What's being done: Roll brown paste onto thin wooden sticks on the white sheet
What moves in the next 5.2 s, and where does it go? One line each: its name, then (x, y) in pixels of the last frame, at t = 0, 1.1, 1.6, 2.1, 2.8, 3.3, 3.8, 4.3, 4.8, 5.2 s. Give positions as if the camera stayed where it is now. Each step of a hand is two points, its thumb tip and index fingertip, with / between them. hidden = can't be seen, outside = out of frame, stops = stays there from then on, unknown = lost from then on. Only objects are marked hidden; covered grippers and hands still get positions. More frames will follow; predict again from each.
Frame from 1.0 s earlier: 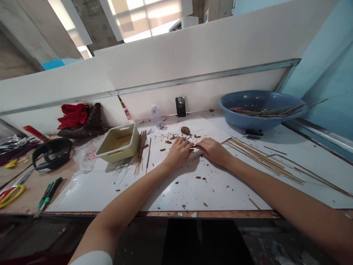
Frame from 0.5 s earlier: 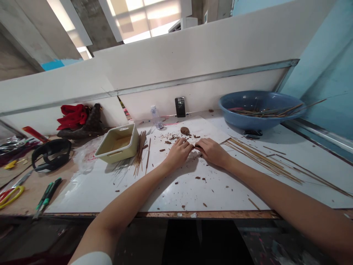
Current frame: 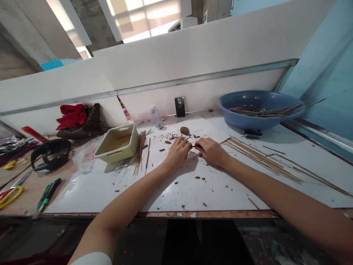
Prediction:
left hand: (190, 147)/(192, 148) (188, 146)/(189, 147) (186, 146)/(189, 146) (193, 154)/(194, 144) (195, 158)/(195, 144) (194, 159)/(194, 146) (193, 158)/(191, 146) (191, 159)/(190, 148) (194, 161)/(189, 156) (188, 157)/(185, 153)
right hand: (195, 147)/(195, 148) (196, 146)/(195, 148) (196, 146)/(195, 148) (196, 148)/(192, 144) (187, 155)/(192, 143) (188, 156)/(191, 145) (188, 155)/(193, 146) (187, 158)/(192, 148) unknown

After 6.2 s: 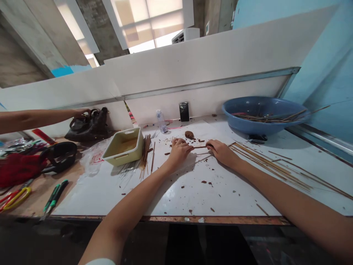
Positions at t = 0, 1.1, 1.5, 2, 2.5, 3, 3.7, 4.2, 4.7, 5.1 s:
thin wooden stick coated with brown paste: (201, 147) (200, 147) (200, 147) (200, 147) (200, 147) (202, 145) (208, 140) (208, 141) (207, 141) (205, 144)
left hand: (193, 149)/(194, 150) (193, 149)/(193, 148) (191, 148)/(192, 144) (192, 148)/(192, 148) (192, 147)/(192, 148) (190, 146)/(190, 147) (171, 141)/(170, 132) (171, 141)/(172, 140) (173, 145)/(174, 145) (179, 141)/(180, 140)
right hand: (208, 146)/(205, 148) (207, 148)/(206, 148) (207, 148)/(206, 148) (207, 148)/(206, 149) (208, 148)/(206, 149) (209, 146)/(208, 147) (213, 142)/(212, 143) (213, 143)/(212, 143) (213, 143)/(211, 144) (210, 146)/(208, 146)

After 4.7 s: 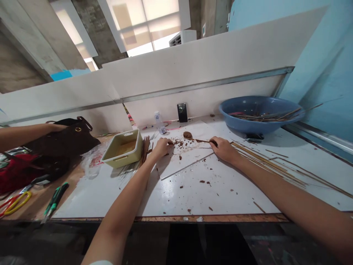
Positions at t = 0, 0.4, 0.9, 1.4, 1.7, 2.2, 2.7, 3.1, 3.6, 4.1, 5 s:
thin wooden stick coated with brown paste: (205, 141) (202, 144) (202, 145) (201, 145) (201, 146) (199, 147) (198, 149) stops
left hand: (171, 146)/(173, 146) (177, 142)/(179, 141) (173, 140)/(176, 138) (171, 140)/(172, 141) (170, 139)/(170, 141) (182, 142)/(182, 142) (188, 148)/(191, 149) (190, 149)/(192, 151) (189, 149)/(191, 150) (190, 149)/(191, 150) (190, 151)/(190, 154)
right hand: (210, 143)/(209, 144) (208, 146)/(206, 146) (208, 146)/(205, 146) (207, 146)/(204, 146) (207, 147)/(204, 147) (206, 148)/(203, 148) (204, 150)/(201, 151) stops

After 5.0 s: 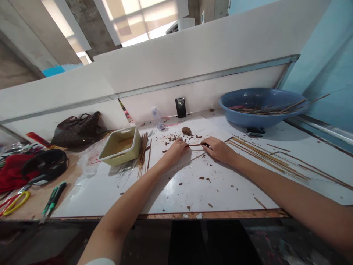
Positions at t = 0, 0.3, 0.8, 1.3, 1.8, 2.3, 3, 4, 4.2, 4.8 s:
left hand: (189, 147)/(189, 150) (189, 147)/(191, 142) (190, 147)/(190, 148) (190, 147)/(191, 143) (189, 147)/(190, 145) (191, 147)/(191, 148) (195, 149)/(195, 147) (196, 149)/(195, 150) (197, 151)/(196, 151) (194, 148)/(192, 151)
right hand: (203, 146)/(199, 146) (203, 145)/(200, 145) (203, 145)/(198, 145) (203, 145)/(199, 145) (203, 145)/(199, 146) (201, 147)/(198, 143) (199, 149)/(195, 147) stops

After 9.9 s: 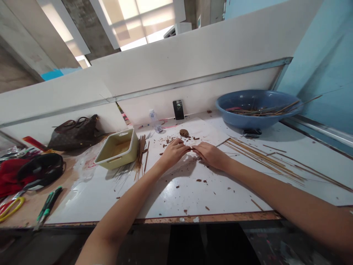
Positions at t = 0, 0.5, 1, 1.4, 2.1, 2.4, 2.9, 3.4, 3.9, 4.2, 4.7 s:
left hand: (190, 152)/(192, 149) (139, 129)/(140, 128) (131, 141)/(127, 143) (136, 126)/(136, 126) (193, 151)/(194, 148) (194, 150)/(193, 153) stops

